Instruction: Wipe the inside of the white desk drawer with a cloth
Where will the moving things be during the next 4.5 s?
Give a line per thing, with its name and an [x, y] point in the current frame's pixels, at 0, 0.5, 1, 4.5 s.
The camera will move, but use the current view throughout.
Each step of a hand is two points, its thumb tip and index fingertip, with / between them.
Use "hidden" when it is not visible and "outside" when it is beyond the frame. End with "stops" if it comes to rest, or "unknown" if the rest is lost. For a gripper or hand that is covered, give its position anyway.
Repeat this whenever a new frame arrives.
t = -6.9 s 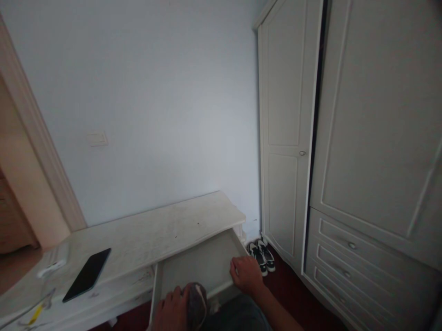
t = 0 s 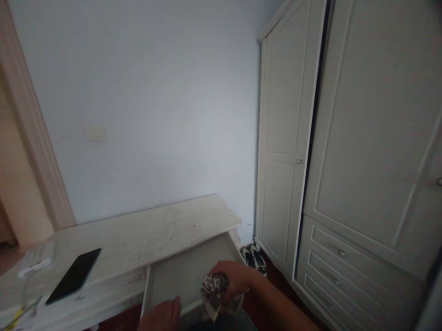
patterned cloth: [218, 294] [187, 312] [215, 295] [143, 298]
left hand: [164, 320]/[179, 300] [168, 319]/[178, 308] [165, 317]/[178, 302] [137, 320]/[148, 297]
right hand: [224, 316]/[207, 280] [196, 330]/[190, 299] [218, 311]/[211, 287] [196, 313]/[200, 277]

